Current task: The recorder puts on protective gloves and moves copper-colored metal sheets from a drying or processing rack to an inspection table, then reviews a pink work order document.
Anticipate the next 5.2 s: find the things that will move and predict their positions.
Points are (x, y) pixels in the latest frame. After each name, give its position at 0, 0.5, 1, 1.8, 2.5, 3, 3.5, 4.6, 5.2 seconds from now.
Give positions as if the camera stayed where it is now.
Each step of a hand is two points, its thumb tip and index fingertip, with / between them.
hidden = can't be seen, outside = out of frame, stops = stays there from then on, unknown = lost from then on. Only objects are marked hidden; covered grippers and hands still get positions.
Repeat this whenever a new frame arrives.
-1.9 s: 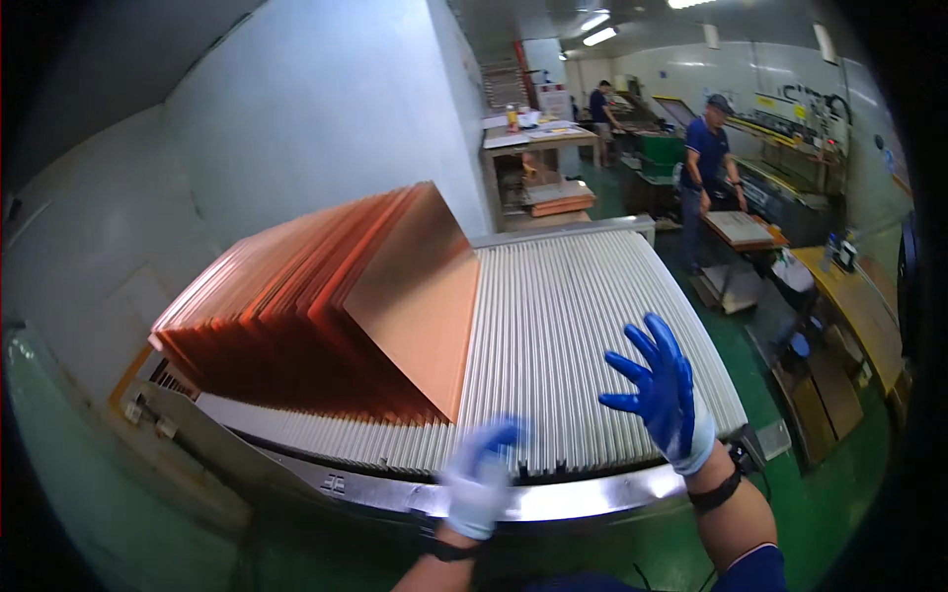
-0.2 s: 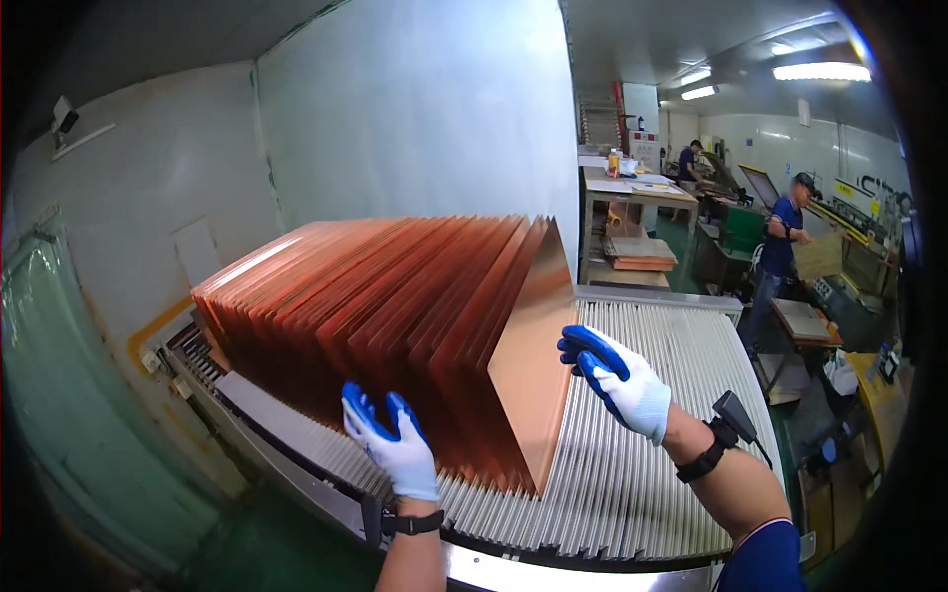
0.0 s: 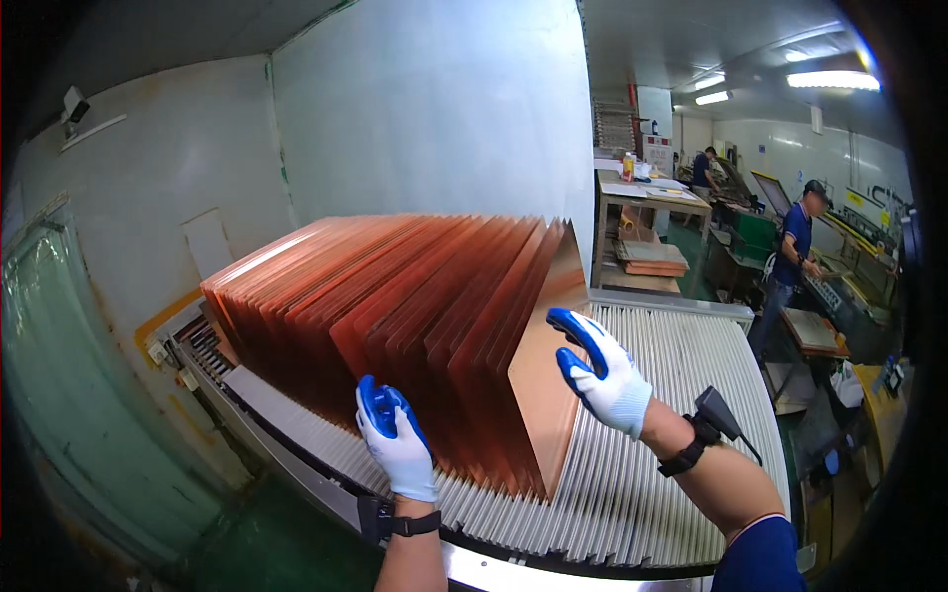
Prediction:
bundle of copper sheets: (533, 355) (545, 305) (542, 302) (538, 321) (706, 385) (630, 411) (636, 401) hidden hidden
left hand: (392, 405)/(367, 379) (523, 426)/(450, 381) (511, 412)/(456, 384) (539, 407)/(506, 386) (523, 505)/(508, 479) (507, 501)/(505, 493) (506, 484)/(504, 504) unknown
right hand: (559, 360)/(563, 317) (479, 345)/(470, 307) (463, 350)/(490, 351) (532, 292)/(530, 312) (580, 492)/(596, 432) (772, 313)/(742, 307) (757, 329)/(734, 331) unknown

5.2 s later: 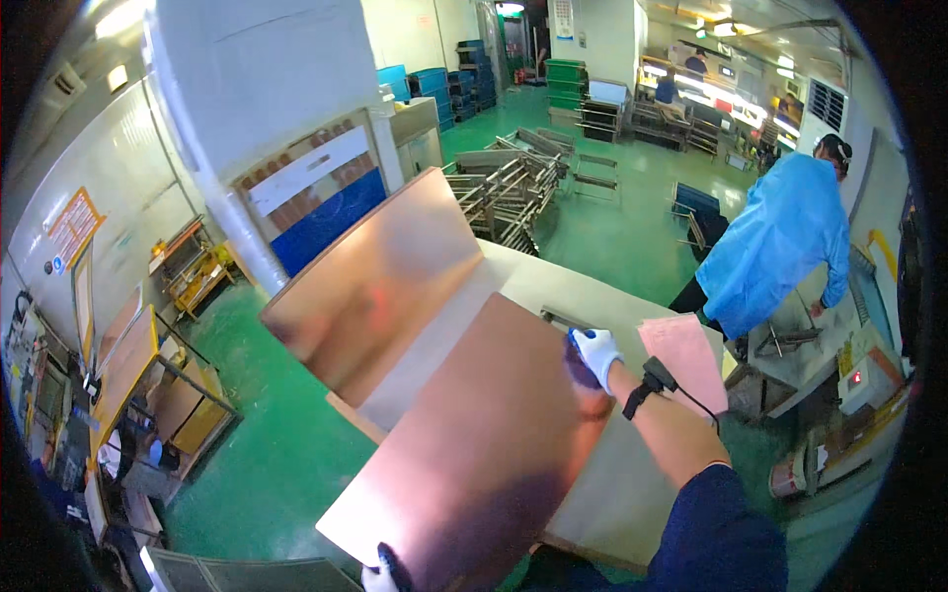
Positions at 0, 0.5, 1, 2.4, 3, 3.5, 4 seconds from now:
bundle of copper sheets: (474, 444) (511, 405) (517, 413) hidden hidden hidden hidden
left hand: (378, 549)/(394, 574) (444, 496)/(446, 513) (433, 505)/(436, 517) unknown
right hand: (572, 331)/(577, 345) (583, 307)/(591, 314) (596, 279)/(600, 268) unknown

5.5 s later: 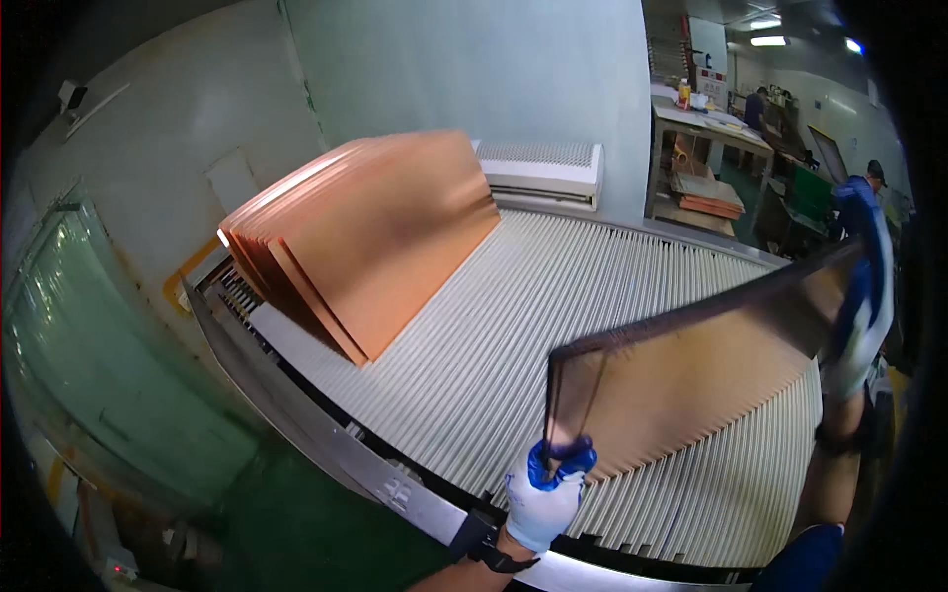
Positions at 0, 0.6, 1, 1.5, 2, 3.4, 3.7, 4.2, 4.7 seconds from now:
bundle of copper sheets: (696, 370) (690, 349) (703, 365) (690, 375) (691, 350) outside hidden hidden hidden
left hand: (604, 461)/(589, 442) (581, 442)/(565, 420) (578, 460)/(546, 424) (575, 473)/(554, 434) (563, 431)/(556, 423) (658, 492)/(651, 512) (642, 578)/(640, 579) unknown
right hand: (874, 301)/(879, 219) (849, 305)/(834, 306) (853, 326)/(838, 322) (849, 333)/(830, 326) (835, 342)/(815, 346) unknown

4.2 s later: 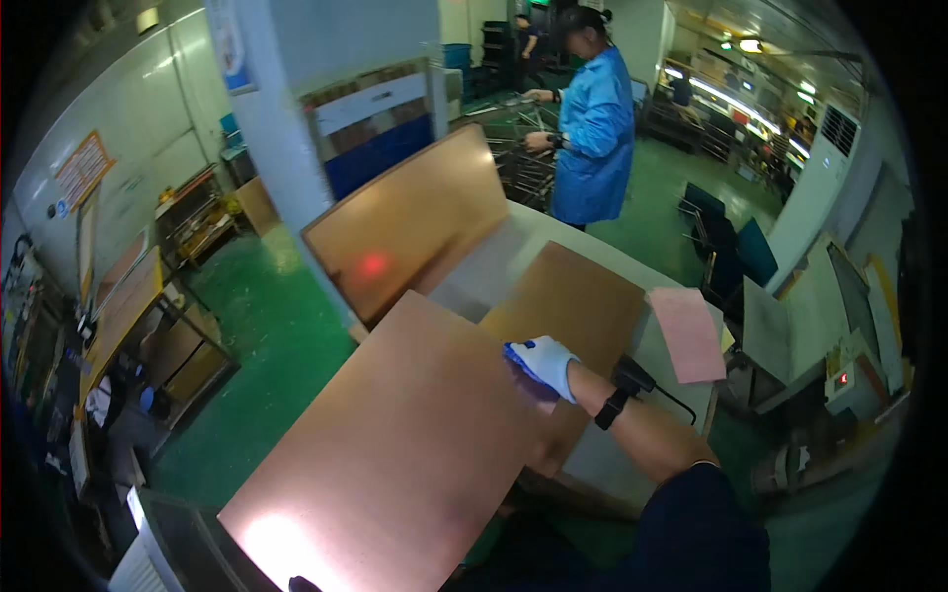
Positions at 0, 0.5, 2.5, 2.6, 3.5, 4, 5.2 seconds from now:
bundle of copper sheets: (400, 451) (535, 346) (552, 340) (551, 342) (537, 348) stops
left hand: outside/(310, 591) (462, 445)/(464, 466) (474, 340)/(456, 345) (477, 339)/(460, 344) (401, 505)/(424, 498) (452, 576)/(456, 559) (523, 534)/(525, 530)
right hand: (509, 345)/(514, 362) (617, 276)/(626, 289) (585, 380)/(598, 386) (585, 380)/(597, 387) (454, 480)/(445, 466) (471, 454)/(474, 453) (559, 518)/(522, 529)

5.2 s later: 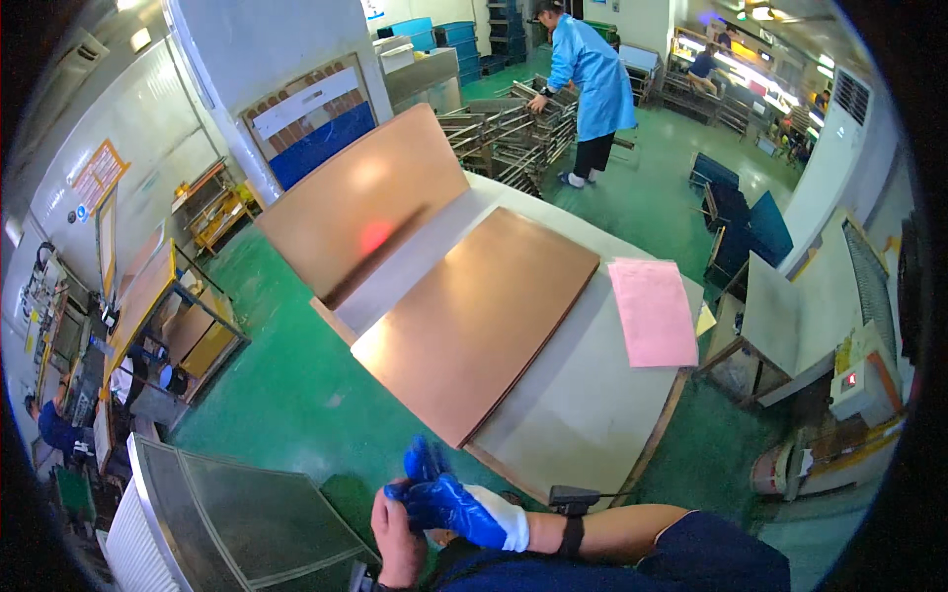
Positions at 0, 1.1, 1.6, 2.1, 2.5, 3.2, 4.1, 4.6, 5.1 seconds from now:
pink work order document: (652, 311) (652, 311) (652, 311) (652, 311) (652, 311) (657, 313) (678, 388) (714, 381) (742, 437)
pair of blue and white gloves: (452, 503) (509, 451) (581, 406) stops
left hand: (397, 494)/(406, 492) (385, 455)/(399, 458) (452, 474)/(459, 468) (473, 505)/(475, 500) (467, 506)/(470, 499) (629, 460)/(618, 458) (632, 430)/(619, 424) (650, 401)/(659, 405) (688, 439)/(681, 445)
right hand: (441, 489)/(408, 490) (504, 484)/(507, 477) (588, 419)/(577, 417) (596, 477)/(602, 469) (674, 405)/(675, 405) (674, 354)/(676, 357) (687, 412)/(677, 414) (722, 437)/(712, 427) (728, 476)/(724, 465)

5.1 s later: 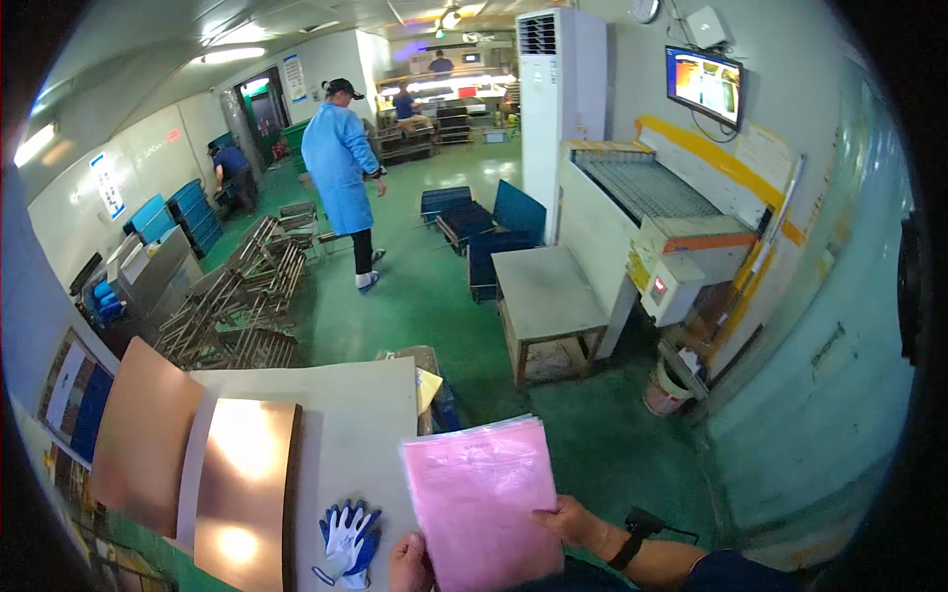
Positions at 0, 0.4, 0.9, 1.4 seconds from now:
pink work order document: (481, 503) (582, 475) (768, 399) (813, 348)
left hand: (420, 536)/(429, 536) (524, 515)/(523, 509) (700, 431)/(693, 424) (763, 386)/(763, 391)
right hand: (532, 516)/(522, 508) (595, 515)/(589, 501) (759, 443)/(757, 428) (803, 402)/(801, 398)

